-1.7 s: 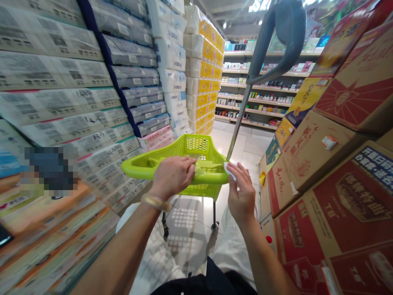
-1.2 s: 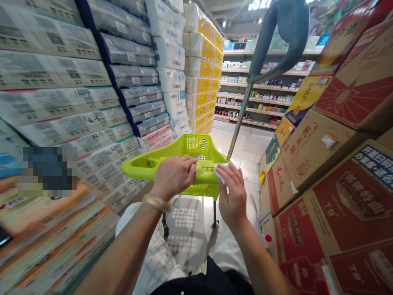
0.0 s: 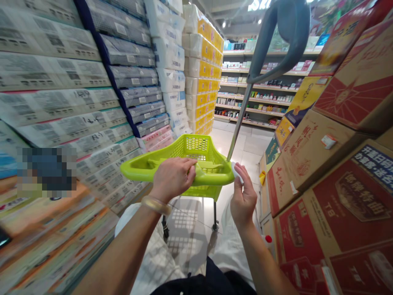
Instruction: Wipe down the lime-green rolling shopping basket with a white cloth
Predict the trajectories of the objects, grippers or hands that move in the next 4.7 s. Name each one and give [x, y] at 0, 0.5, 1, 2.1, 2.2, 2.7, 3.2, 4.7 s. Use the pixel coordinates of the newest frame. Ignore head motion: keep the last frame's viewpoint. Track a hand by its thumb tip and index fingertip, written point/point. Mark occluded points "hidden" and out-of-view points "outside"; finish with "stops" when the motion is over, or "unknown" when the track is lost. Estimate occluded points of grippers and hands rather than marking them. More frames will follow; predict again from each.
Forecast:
lime-green rolling shopping basket: [191, 157] [191, 157] [189, 160] [186, 162] [185, 162] [185, 160] [187, 157] [190, 164]
white cloth: [236, 171] [237, 175] [231, 182] [227, 196] [225, 194] [213, 198] [209, 187] [191, 183]
left hand: [195, 167]/[197, 164] [193, 168]/[196, 165] [182, 169]/[189, 167] [220, 172]/[225, 151] [219, 172]/[223, 153] [207, 175]/[215, 157] [197, 175]/[204, 158] [189, 185]/[185, 184]
right hand: [235, 181]/[232, 169] [240, 181]/[236, 170] [233, 190]/[229, 179] [228, 201]/[222, 192] [228, 200]/[223, 190] [213, 201]/[211, 189] [210, 196]/[205, 184] [188, 199]/[186, 195]

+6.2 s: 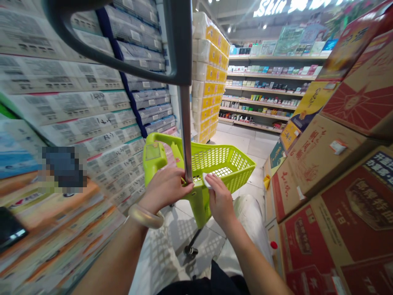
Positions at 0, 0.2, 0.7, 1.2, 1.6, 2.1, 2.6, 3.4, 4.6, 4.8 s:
white cloth: [208, 180] [200, 182] [210, 182] [201, 191] [199, 194] [204, 191] [204, 175] [198, 177] [208, 176] [198, 178]
left hand: [191, 185]/[187, 185] [192, 184]/[187, 185] [189, 185]/[186, 186] [185, 186]/[182, 187] [184, 186]/[181, 186] [181, 184]/[178, 186] [177, 183]/[173, 185] [176, 181]/[173, 180] [194, 190]/[194, 182] [192, 192]/[194, 185]
right hand: [210, 188]/[200, 177] [207, 190]/[197, 179] [213, 191]/[204, 179] [208, 200]/[200, 189] [205, 200]/[196, 190] [208, 195]/[198, 186] [208, 182]/[198, 174] [203, 184]/[193, 175] [210, 184]/[201, 175] [205, 186]/[197, 176]

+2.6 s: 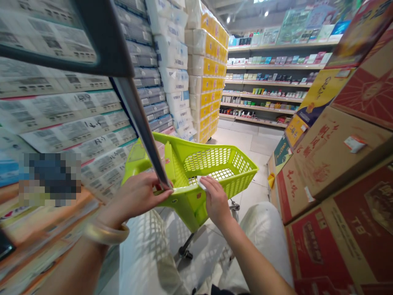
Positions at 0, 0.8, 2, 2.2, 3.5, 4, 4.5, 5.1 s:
lime-green rolling shopping basket: [192, 170] [192, 174] [192, 172] [192, 173] [191, 180] stops
white cloth: [202, 183] [195, 185] [207, 183] [196, 186] [203, 194] [205, 194] [193, 198] [208, 193]
left hand: [171, 194]/[168, 195] [171, 191]/[167, 190] [192, 200]/[191, 190] [190, 202]/[191, 194] [187, 210]/[189, 200] stops
right hand: [206, 191]/[195, 182] [201, 193]/[189, 184] [209, 192]/[200, 182] [204, 194]/[195, 183] [207, 204]/[197, 192] [207, 203]/[197, 191] [203, 205]/[192, 194] [210, 202]/[199, 191]

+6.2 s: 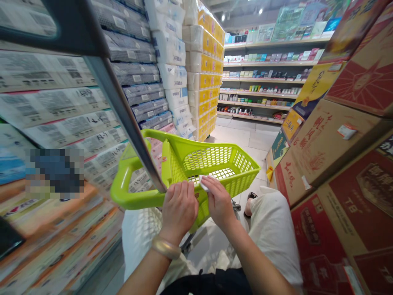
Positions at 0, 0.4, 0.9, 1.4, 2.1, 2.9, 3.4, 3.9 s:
white cloth: [203, 182] [205, 182] [208, 181] [209, 182] [212, 183] [200, 188] [205, 187] [213, 185]
right hand: [209, 190]/[198, 181] [210, 190]/[199, 180] [211, 189]/[200, 179] [213, 190]/[203, 180] [214, 192]/[205, 182] [206, 196]/[194, 187] [211, 195]/[200, 185] [217, 194]/[206, 183]

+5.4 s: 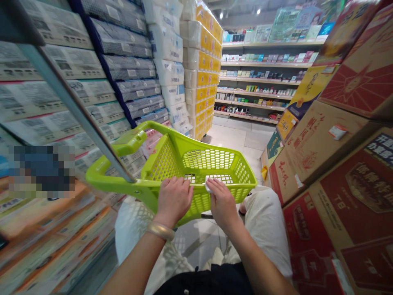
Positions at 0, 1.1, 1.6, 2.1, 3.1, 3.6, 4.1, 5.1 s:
white cloth: [208, 184] [208, 188] [199, 191] [205, 190] [216, 187] [219, 187] [227, 188] [237, 190]
left hand: [193, 186]/[189, 189] [193, 189]/[189, 189] [193, 188]/[190, 190] [194, 188]/[190, 189] [194, 188]/[191, 189] [194, 190]/[191, 189] [189, 191]/[189, 187] [211, 205]/[215, 186]
right hand: [213, 192]/[203, 182] [214, 195]/[203, 181] [208, 197]/[195, 184] [213, 198]/[201, 184] [219, 197]/[209, 182] [220, 196]/[211, 181] [232, 197]/[223, 182] [238, 199]/[231, 183]

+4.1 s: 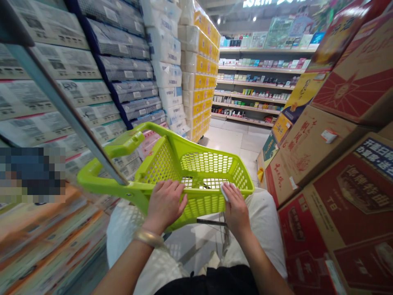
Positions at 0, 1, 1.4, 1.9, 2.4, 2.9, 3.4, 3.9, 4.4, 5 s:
white cloth: [224, 191] [234, 193] [225, 194] [223, 195] [226, 191] [235, 191] [232, 191] [231, 191] [221, 192] [219, 193]
left hand: [186, 194]/[186, 189] [208, 208]/[212, 188] stops
right hand: [229, 199]/[220, 185] [235, 201]/[228, 186] [229, 203]/[220, 188] [228, 202]/[219, 188] [229, 201]/[221, 186] [236, 200]/[229, 185] [233, 199]/[225, 184] [233, 200]/[225, 185] [227, 200]/[218, 186] [226, 202]/[216, 188]

